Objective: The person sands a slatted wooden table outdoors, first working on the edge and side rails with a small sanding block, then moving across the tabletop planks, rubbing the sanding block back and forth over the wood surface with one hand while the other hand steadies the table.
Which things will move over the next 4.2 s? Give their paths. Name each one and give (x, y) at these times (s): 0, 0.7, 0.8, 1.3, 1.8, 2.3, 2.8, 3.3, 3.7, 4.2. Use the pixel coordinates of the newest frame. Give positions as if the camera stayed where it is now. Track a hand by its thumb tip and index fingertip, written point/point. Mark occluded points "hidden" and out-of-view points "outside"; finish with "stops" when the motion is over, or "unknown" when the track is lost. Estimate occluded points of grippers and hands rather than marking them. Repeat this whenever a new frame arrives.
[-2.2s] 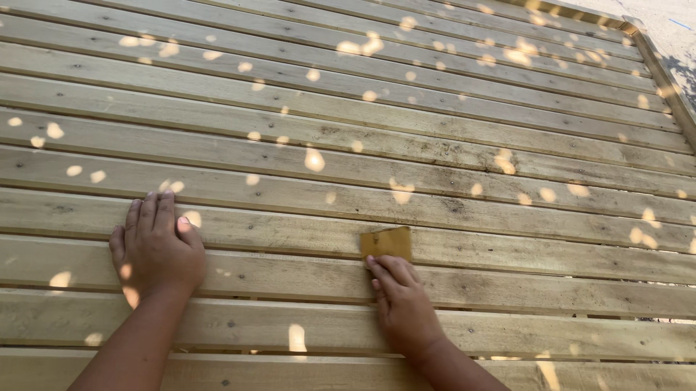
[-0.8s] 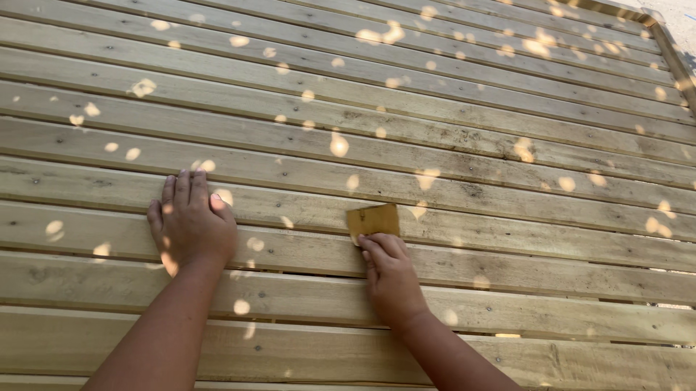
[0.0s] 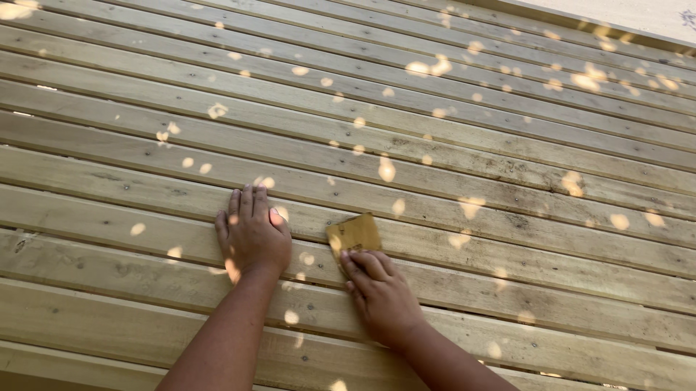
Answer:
tan and black folded sandpaper: (356, 239) (404, 241) (368, 226) (347, 260) (335, 266) (342, 227) (387, 232) (512, 256) (474, 265) (502, 294)
left hand: (272, 213)/(259, 187) (311, 239)/(298, 211) (310, 237)/(297, 210) (282, 245)/(278, 214) (286, 246)/(281, 214) (280, 244)/(277, 213) (280, 243)/(275, 212) (273, 244)/(270, 212) stops
right hand: (350, 282)/(347, 253) (387, 281)/(389, 245) (354, 267)/(352, 231) (333, 306)/(332, 265) (327, 316)/(321, 275) (340, 266)/(336, 234) (367, 271)/(377, 234) (473, 277)/(488, 248) (457, 297)/(467, 265) (473, 314)/(492, 284)

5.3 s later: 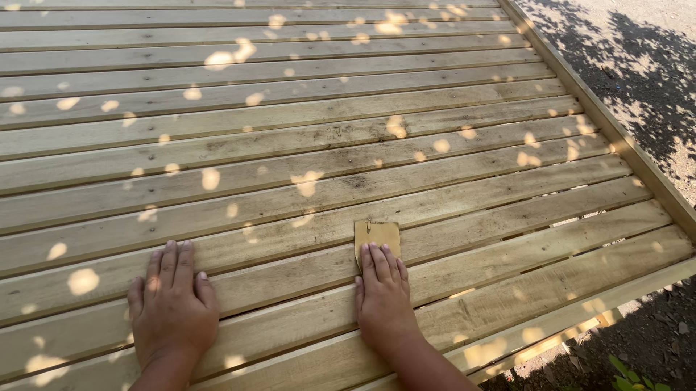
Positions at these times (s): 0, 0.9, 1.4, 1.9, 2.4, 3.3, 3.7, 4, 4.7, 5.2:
tan and black folded sandpaper: (377, 244) (367, 235) (355, 247) (325, 245) (308, 198) (209, 225) (350, 196) (211, 227) (135, 266) (275, 220)
left hand: (200, 277)/(183, 244) (201, 275)/(185, 242) (203, 278)/(186, 245) (208, 276)/(191, 243) (212, 276)/(194, 243) (212, 274)/(177, 244) (239, 278)/(212, 246) (241, 276)/(221, 238) (167, 282)/(179, 252) (297, 245)/(310, 230)
right hand: (357, 274)/(366, 242) (351, 265)/(358, 234) (337, 277)/(349, 242) (315, 281)/(322, 247) (292, 232)/(294, 207) (230, 257)/(219, 242) (352, 221)/(349, 214) (232, 254)/(225, 244) (349, 221)/(376, 192) (364, 230)/(387, 206)

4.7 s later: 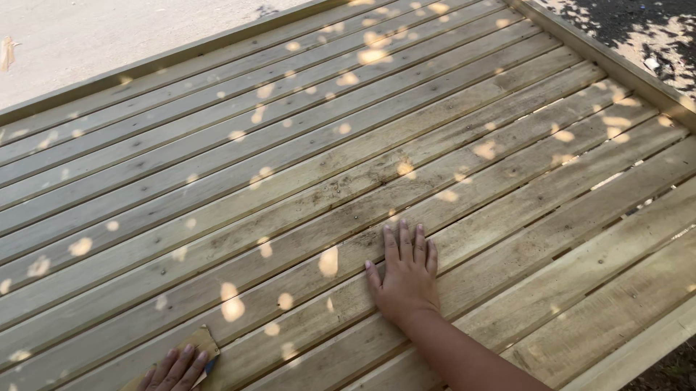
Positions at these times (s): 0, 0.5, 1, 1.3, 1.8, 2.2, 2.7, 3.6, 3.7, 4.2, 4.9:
tan and black folded sandpaper: (177, 364) (295, 286) (273, 300) (344, 256) (306, 259) (315, 298) (300, 316) (256, 318) (244, 324) (360, 264) (387, 276)
left hand: (211, 368)/(215, 337) (323, 307)/(333, 285) (304, 314)/(313, 290) (367, 248)/(366, 234) (225, 305)/(242, 283) (241, 349)/(208, 345) (237, 343)/(204, 339) (210, 388)/(171, 377) stops
right hand: (371, 264)/(391, 225) (388, 271)/(406, 238) (387, 273)/(407, 243) (405, 279)/(428, 244) (324, 272)/(314, 265) (353, 301)/(317, 290) (326, 315)/(289, 307) (274, 329)/(244, 324) (255, 334)/(226, 334) (368, 289)/(338, 275) (388, 308)/(356, 295)

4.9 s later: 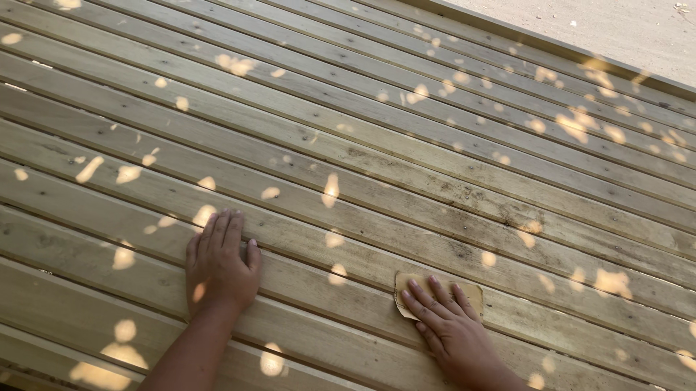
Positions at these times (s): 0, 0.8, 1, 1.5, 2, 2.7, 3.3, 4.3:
tan and black folded sandpaper: (438, 298) (423, 293) (436, 294) (425, 295) (431, 296) (432, 294) (428, 286) (434, 316)
left hand: (250, 243)/(235, 212) (243, 242)/(231, 217) (245, 241)/(230, 213) (243, 237)/(228, 208) stops
right hand: (416, 320)/(401, 288) (395, 313)/(380, 283) (409, 308)/(399, 277) (399, 309)/(387, 278) (405, 309)/(396, 278) (407, 304)/(398, 276) (405, 297)/(396, 270) (409, 329)/(401, 299)

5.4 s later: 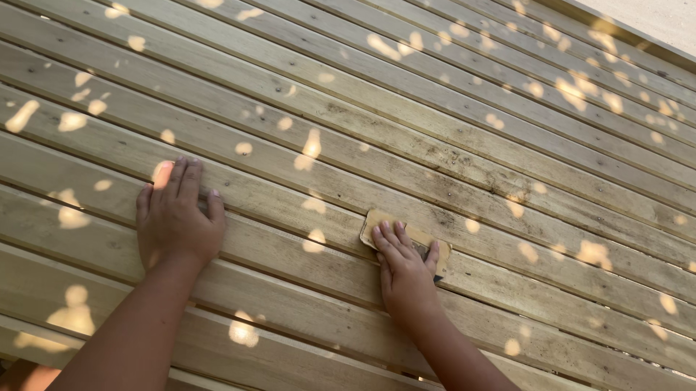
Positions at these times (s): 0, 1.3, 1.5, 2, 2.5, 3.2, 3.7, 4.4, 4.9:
tan and black folded sandpaper: (406, 242) (402, 267) (398, 214) (399, 259) (388, 245) (317, 241) (320, 230) (290, 216) (297, 237)
left hand: (214, 195)/(193, 161) (217, 197)/(198, 164) (218, 196)/(198, 162) (218, 196)/(198, 163) (210, 199)/(201, 166) (216, 188)/(210, 173) (225, 186)/(217, 172) (217, 189)/(209, 172) (215, 190)/(209, 174)
right hand: (381, 252)/(372, 227) (380, 281)/(367, 253) (378, 229)/(365, 207) (376, 277)/(361, 252) (373, 268)/(351, 247) (298, 265)/(275, 243) (303, 254)/(280, 229) (278, 244)/(254, 221) (280, 262)/(257, 240)

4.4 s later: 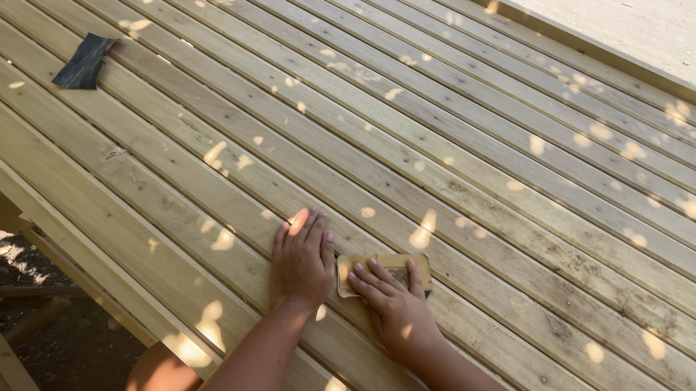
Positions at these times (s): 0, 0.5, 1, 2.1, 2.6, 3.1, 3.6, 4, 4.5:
tan and black folded sandpaper: (384, 275) (386, 297) (393, 293) (501, 331) (524, 352) (533, 358) (528, 357) (517, 389) outside
left hand: (328, 234)/(323, 216) (326, 235)/(322, 217) (325, 234)/(321, 216) (338, 236)/(332, 208) (385, 277)/(394, 246) stops
right hand: (367, 300)/(350, 271) (365, 318)/(349, 290) (371, 312)/(357, 286) (475, 342)/(471, 313) (494, 361)/(491, 328) (505, 364)/(505, 331) (502, 365)/(499, 331) outside/(485, 360) outside/(490, 365)

